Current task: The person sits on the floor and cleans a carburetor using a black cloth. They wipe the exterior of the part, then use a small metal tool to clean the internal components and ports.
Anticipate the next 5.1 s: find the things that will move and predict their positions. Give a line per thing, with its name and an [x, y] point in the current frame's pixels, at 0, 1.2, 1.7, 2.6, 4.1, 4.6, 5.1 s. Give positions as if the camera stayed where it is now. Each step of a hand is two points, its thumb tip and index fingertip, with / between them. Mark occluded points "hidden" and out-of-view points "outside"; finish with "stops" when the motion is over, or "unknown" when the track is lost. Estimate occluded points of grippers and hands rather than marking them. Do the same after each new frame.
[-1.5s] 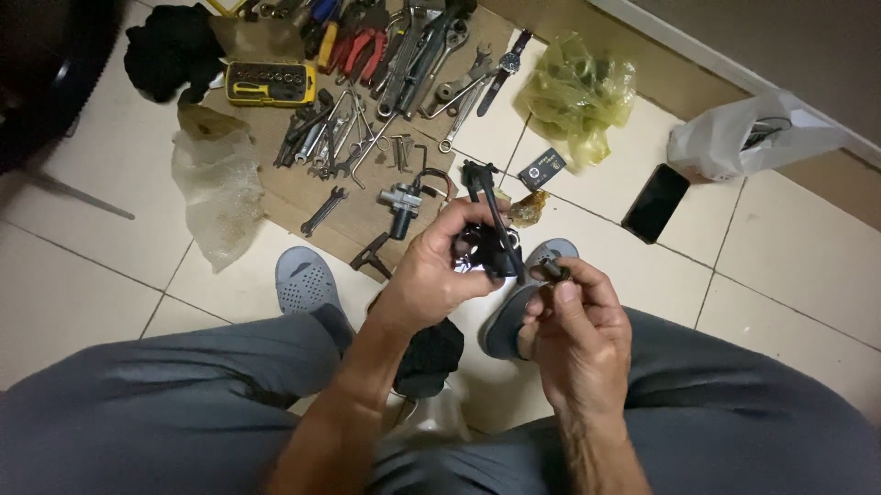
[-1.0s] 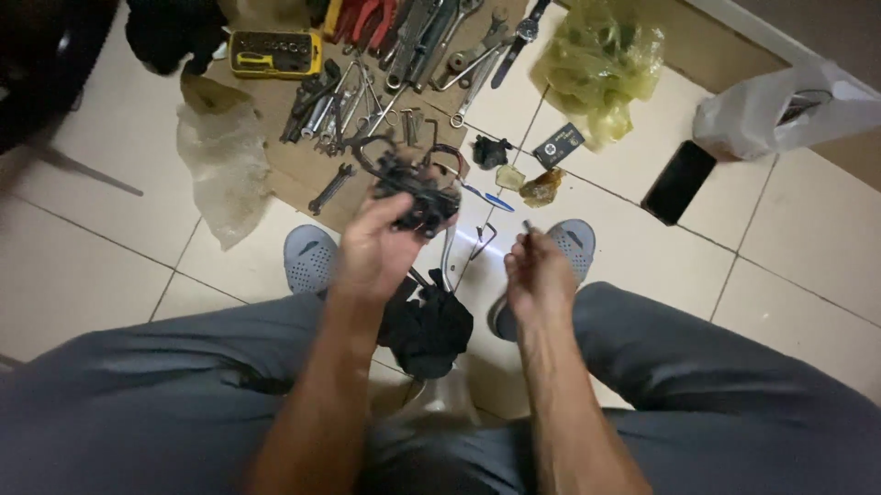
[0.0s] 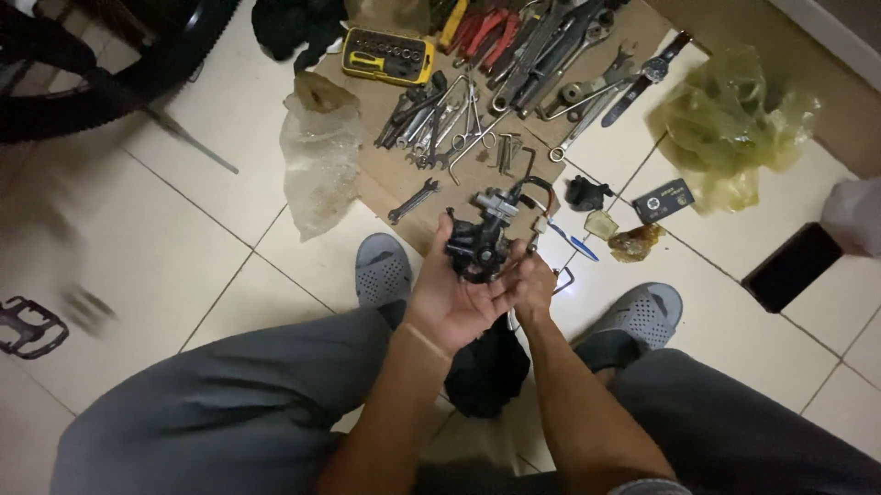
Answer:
black carburetor-like metal part with cable: [476, 250] [460, 258] [467, 261] [494, 286] [506, 294] [518, 302] [525, 301]
left hand: [443, 214]/[511, 240] [439, 227]/[472, 246] [446, 229]/[476, 246] [448, 241]/[499, 269] [523, 267]/[511, 273] [538, 273]/[523, 277] [533, 281]/[530, 280]
right hand: [527, 267]/[523, 253] [497, 258]/[505, 251] [515, 247]/[518, 246] [507, 308]/[510, 252] unknown

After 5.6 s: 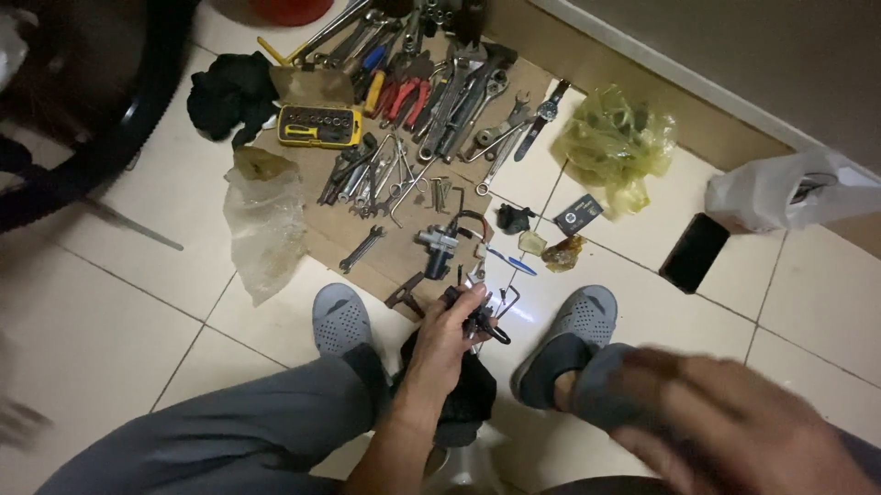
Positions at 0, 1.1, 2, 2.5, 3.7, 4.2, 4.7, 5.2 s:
black carburetor-like metal part with cable: [472, 313] [485, 309] [460, 281] [461, 283] [467, 284] [476, 289] stops
left hand: [478, 287]/[479, 290] [459, 276]/[486, 275] [471, 276]/[457, 244] [485, 300]/[461, 242] [486, 299]/[456, 240] [500, 309]/[466, 248] [506, 312]/[475, 257] [505, 310]/[476, 258]
right hand: [621, 444]/[606, 372] [515, 356]/[526, 328] [470, 296]/[489, 257] [473, 303]/[494, 259] [490, 303]/[502, 256] [504, 296]/[513, 263] [510, 297]/[511, 274] [510, 299]/[510, 273]

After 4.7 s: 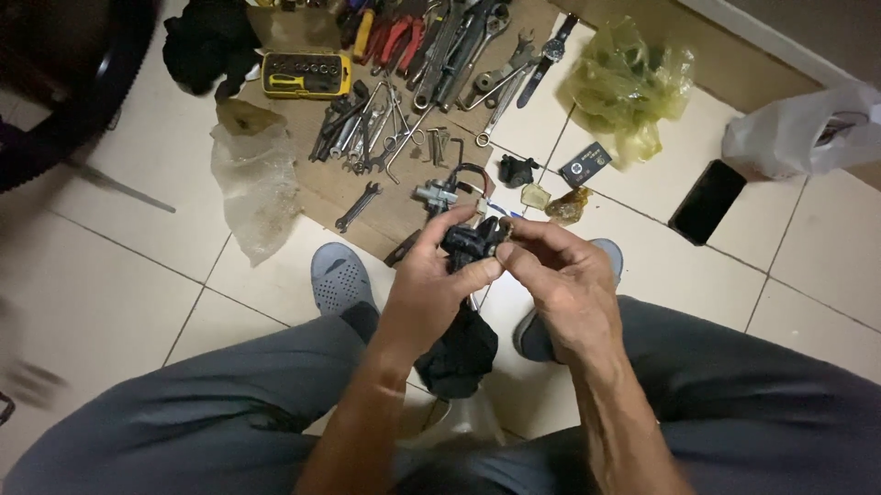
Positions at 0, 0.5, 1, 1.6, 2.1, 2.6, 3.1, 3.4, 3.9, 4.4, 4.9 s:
black carburetor-like metal part with cable: [474, 243] [474, 246] [476, 244] [462, 235] [454, 249] [465, 261] [480, 276] [484, 280] [482, 283] [444, 248] [452, 255]
left hand: [499, 265]/[468, 209] [499, 264]/[470, 210] [500, 265]/[452, 200] [472, 256]/[468, 208] [485, 279]/[452, 221] [501, 276]/[481, 239] [518, 279]/[511, 258] [529, 284]/[516, 265] [528, 282]/[519, 265] [409, 205]/[462, 223] [416, 207]/[471, 223]
right hand: [504, 250]/[506, 225] [504, 252]/[505, 225] [507, 255]/[510, 224] [472, 281]/[482, 261] [485, 292]/[489, 251] [512, 288]/[504, 242] [504, 282]/[514, 244] [514, 283]/[516, 248] [508, 277]/[514, 248] [498, 277]/[502, 246] [482, 284]/[489, 257]

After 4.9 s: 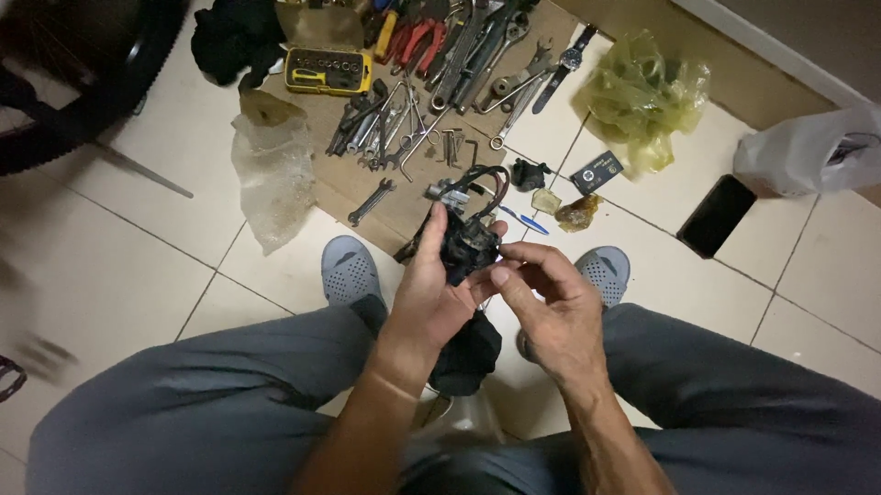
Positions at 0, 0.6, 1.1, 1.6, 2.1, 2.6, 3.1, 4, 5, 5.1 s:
black carburetor-like metal part with cable: [467, 247] [484, 247] [489, 245] [490, 241] [496, 244] [498, 240] [500, 237] [502, 238] [494, 241] [494, 242]
left hand: [435, 199]/[486, 218] [446, 206]/[503, 215] [450, 212]/[493, 208] [450, 213]/[490, 198] [480, 212]/[493, 203] [461, 218]/[497, 200] [457, 217]/[494, 203] [455, 212]/[492, 211] [482, 236]/[486, 201] [483, 236]/[486, 201]
right hand: [496, 275]/[503, 251] [511, 268]/[511, 261] [519, 267]/[517, 262] [529, 272]/[522, 255] [535, 275]/[526, 248] [549, 267]/[530, 245] [556, 258]/[531, 245] [553, 260]/[528, 256] [521, 278]/[525, 251] [518, 282]/[524, 252]

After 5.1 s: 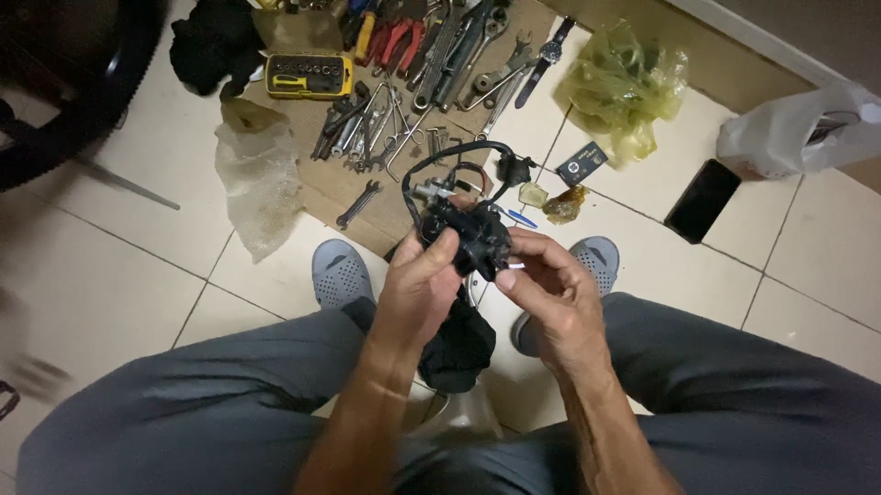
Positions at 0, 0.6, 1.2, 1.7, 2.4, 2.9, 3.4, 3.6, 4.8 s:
black carburetor-like metal part with cable: [472, 237] [480, 245] [479, 258] [486, 254] [483, 250] [484, 247] [491, 246] [498, 248] [433, 166]
left hand: [460, 230]/[462, 196] [512, 280]/[482, 209] [511, 288]/[491, 218] [510, 283]/[493, 216] [509, 284]/[490, 216] [512, 275]/[490, 219] [517, 267]/[501, 223] [520, 270]/[504, 226] [447, 169]/[449, 170]
right hand: [498, 275]/[504, 245] [516, 253]/[524, 232] [512, 258]/[518, 233] [517, 260]/[519, 237] [518, 257]/[518, 238] [519, 259]/[530, 234] [736, 350]/[760, 265] [735, 317]/[748, 245] [592, 227]/[589, 208]

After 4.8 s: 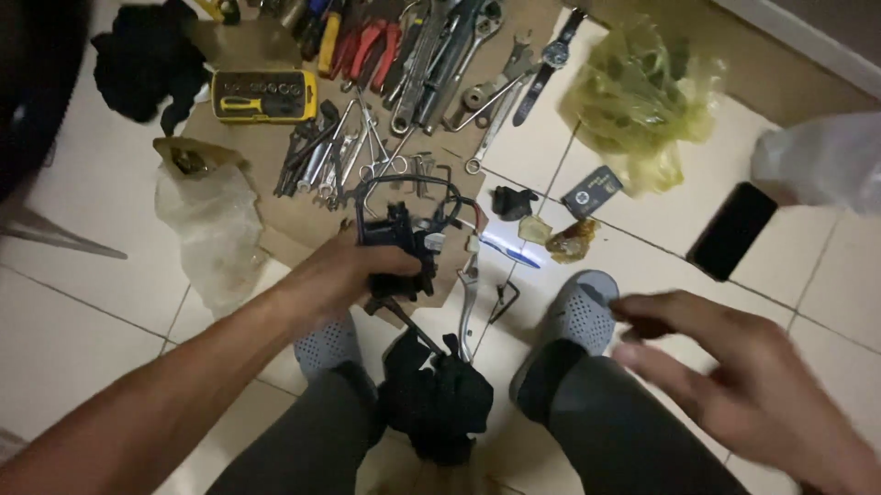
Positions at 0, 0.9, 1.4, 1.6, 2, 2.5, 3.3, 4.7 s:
black carburetor-like metal part with cable: [399, 252] [404, 208] [407, 194] [407, 193] [409, 195] [410, 198] [412, 186] [410, 177]
silver brake lever: [467, 297] [458, 270] [458, 212] [459, 218] [459, 222] [456, 228] [466, 257] [451, 271]
left hand: [416, 264]/[423, 247] [383, 244]/[423, 211] [415, 215]/[421, 202] [415, 215]/[424, 189] [420, 216]/[435, 192] [432, 220]/[430, 201] [423, 209]/[433, 195] [429, 177]/[436, 184]
right hand: [616, 352]/[611, 310] [474, 266]/[474, 263] [485, 237]/[478, 213] [482, 243]/[475, 221] [479, 243]/[474, 222] [472, 245]/[467, 231] [463, 242]/[456, 230] [447, 248]/[446, 242]

